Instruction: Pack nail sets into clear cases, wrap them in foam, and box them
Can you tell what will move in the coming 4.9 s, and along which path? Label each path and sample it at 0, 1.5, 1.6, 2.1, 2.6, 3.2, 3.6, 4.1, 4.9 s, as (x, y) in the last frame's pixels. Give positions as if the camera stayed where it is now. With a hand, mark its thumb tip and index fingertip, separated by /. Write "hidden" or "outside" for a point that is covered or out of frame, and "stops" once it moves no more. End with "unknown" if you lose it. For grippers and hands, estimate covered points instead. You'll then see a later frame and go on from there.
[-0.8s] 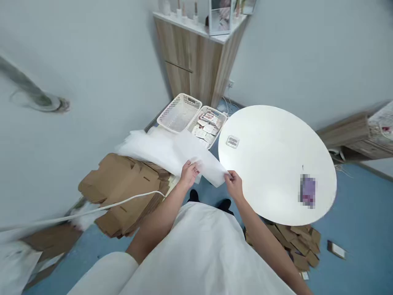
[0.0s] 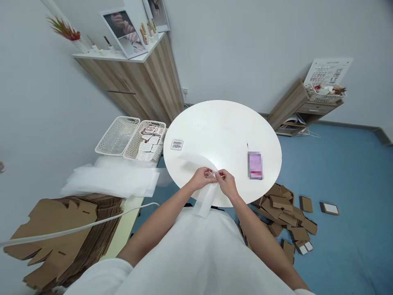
white foam sheet: (208, 180) (211, 164) (212, 163) (212, 161) (212, 161) (212, 161) (212, 161) (212, 161) (213, 165)
clear case with nail set: (177, 144) (177, 144) (177, 144) (177, 144) (177, 144) (180, 148) (201, 159) (210, 172) (208, 173)
left hand: (217, 180)/(214, 174) (197, 185)/(202, 176) (196, 183)/(202, 175) (194, 180)/(198, 170) (170, 148)/(167, 146) (174, 151)/(177, 148) (195, 163)/(198, 159) (203, 176)/(207, 176) (197, 192)/(199, 185)
right hand: (217, 173)/(216, 176) (217, 188)/(217, 181) (217, 187)/(217, 179) (214, 181)/(216, 173) (186, 157)/(189, 151) (183, 156)/(186, 149) (206, 167)/(208, 162) (217, 184)/(216, 175) (216, 197)/(215, 191)

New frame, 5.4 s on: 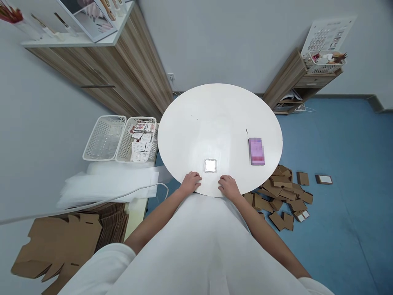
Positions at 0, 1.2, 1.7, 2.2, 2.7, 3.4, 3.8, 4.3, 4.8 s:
white foam sheet: (212, 157) (211, 157) (211, 158) (211, 158) (211, 158) (213, 166) (213, 160) stops
left hand: (199, 184)/(202, 181) (200, 177)/(202, 174) (197, 169)/(198, 164) (204, 178)/(209, 173) (204, 179)/(207, 171) (209, 185)/(210, 179) (211, 173)/(212, 169) (208, 173)/(209, 168) (206, 168)/(206, 165)
right hand: (221, 186)/(218, 184) (222, 177)/(220, 180) (220, 171)/(220, 173) (221, 168)/(220, 164) (213, 179)/(213, 173) (216, 186)/(216, 181) (218, 174)/(218, 174) (219, 174)/(218, 169) (218, 169)/(218, 165)

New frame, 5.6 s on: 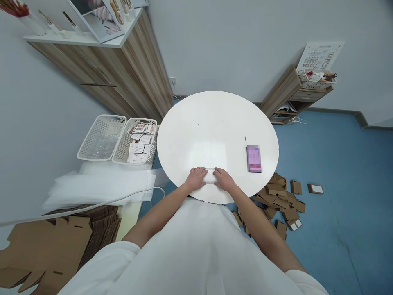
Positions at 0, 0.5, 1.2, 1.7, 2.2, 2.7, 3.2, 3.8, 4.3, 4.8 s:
white foam sheet: (209, 166) (209, 180) (210, 171) (213, 170) (212, 170) (212, 171) (210, 168) stops
left hand: (205, 184)/(208, 173) (204, 196)/(208, 185) (204, 172)/(204, 168) (207, 179)/(209, 172) (207, 189)/(212, 176) (208, 191)/(213, 178) (208, 187)/(211, 177) (208, 195)/(215, 184) (200, 180)/(193, 178) (205, 174)/(202, 176)
right hand: (217, 183)/(213, 175) (216, 197)/(214, 188) (217, 174)/(217, 172) (228, 177)/(232, 171) (222, 176)/(233, 172) (225, 172)/(224, 173) (216, 170)/(215, 172) (217, 178)/(215, 171) (213, 181)/(212, 174) (214, 180)/(212, 174)

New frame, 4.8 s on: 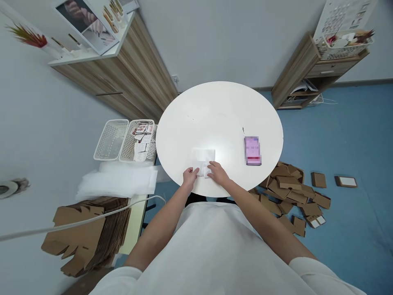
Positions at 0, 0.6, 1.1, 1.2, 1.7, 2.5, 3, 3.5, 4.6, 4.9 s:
white foam sheet: (204, 164) (208, 160) (207, 161) (207, 160) (207, 162) (203, 170) (205, 165) (206, 164) (198, 160) (184, 156)
left hand: (199, 169)/(197, 171) (206, 180)/(209, 173) (207, 183)/(210, 173) (208, 184)/(210, 175) (201, 178)/(204, 166) (199, 181)/(203, 175) (200, 169)/(201, 167) (200, 168)/(200, 164) (195, 166)/(192, 161) (181, 161)/(177, 156)
right hand: (209, 175)/(207, 169) (208, 173)/(207, 167) (209, 175)/(201, 166) (208, 176)/(199, 168) (209, 177)/(204, 167) (205, 183)/(203, 172) (206, 166)/(208, 163) (209, 160)/(216, 155) (203, 164)/(204, 159) (189, 159)/(189, 153)

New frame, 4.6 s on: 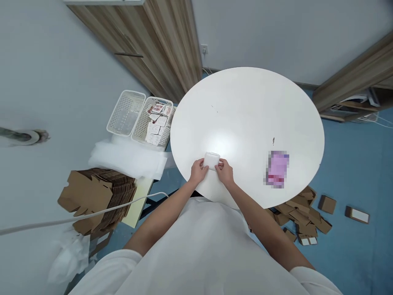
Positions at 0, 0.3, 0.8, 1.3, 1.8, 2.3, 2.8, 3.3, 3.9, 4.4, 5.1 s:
white foam sheet: (212, 161) (197, 151) (185, 132) stops
brown cardboard mailer box: (86, 198) (86, 198) (86, 198) (86, 198) (86, 198) (86, 198) (86, 198) (85, 202) (81, 204) (79, 200) (91, 191)
left hand: (207, 166)/(205, 159) (193, 156)/(190, 149) (180, 144)/(180, 135) (180, 146)/(180, 134) (175, 151)/(176, 143) (162, 183)/(162, 177) (109, 220)/(103, 218) (86, 228)/(72, 230) (91, 229)/(81, 225) (92, 228)/(82, 224) (76, 209)/(76, 206)
right hand: (217, 166)/(218, 160) (202, 157)/(204, 150) (188, 142)/(190, 134) (186, 145)/(190, 133) (190, 153)/(194, 145) (173, 179)/(172, 177) (133, 197)/(130, 192) (105, 189)/(98, 181) (91, 197)/(91, 195) (83, 189)/(89, 185) (100, 186)/(106, 180)

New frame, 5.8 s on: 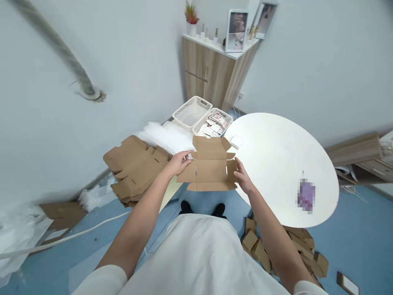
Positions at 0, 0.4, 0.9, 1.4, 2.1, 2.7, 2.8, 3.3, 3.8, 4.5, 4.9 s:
brown cardboard mailer box: (211, 166) (257, 183) (269, 184) (267, 179) (266, 176) stops
left hand: (191, 162)/(193, 152) (242, 170)/(238, 157) (251, 175)/(242, 165) (246, 173)/(245, 172) (250, 172)/(249, 170) (247, 180)/(235, 172) (247, 181)/(235, 173) (250, 180)/(242, 173) (250, 179)/(242, 173) (248, 180)/(243, 174) (245, 176)/(243, 171)
right hand: (235, 172)/(235, 159) (280, 181)/(277, 176) (293, 189)/(289, 184) (286, 188)/(284, 185) (280, 183)/(279, 179) (284, 178)/(287, 172) (285, 176)/(284, 172) (284, 184)/(279, 177) (272, 184)/(278, 177) (263, 194)/(273, 177) (263, 194)/(272, 176)

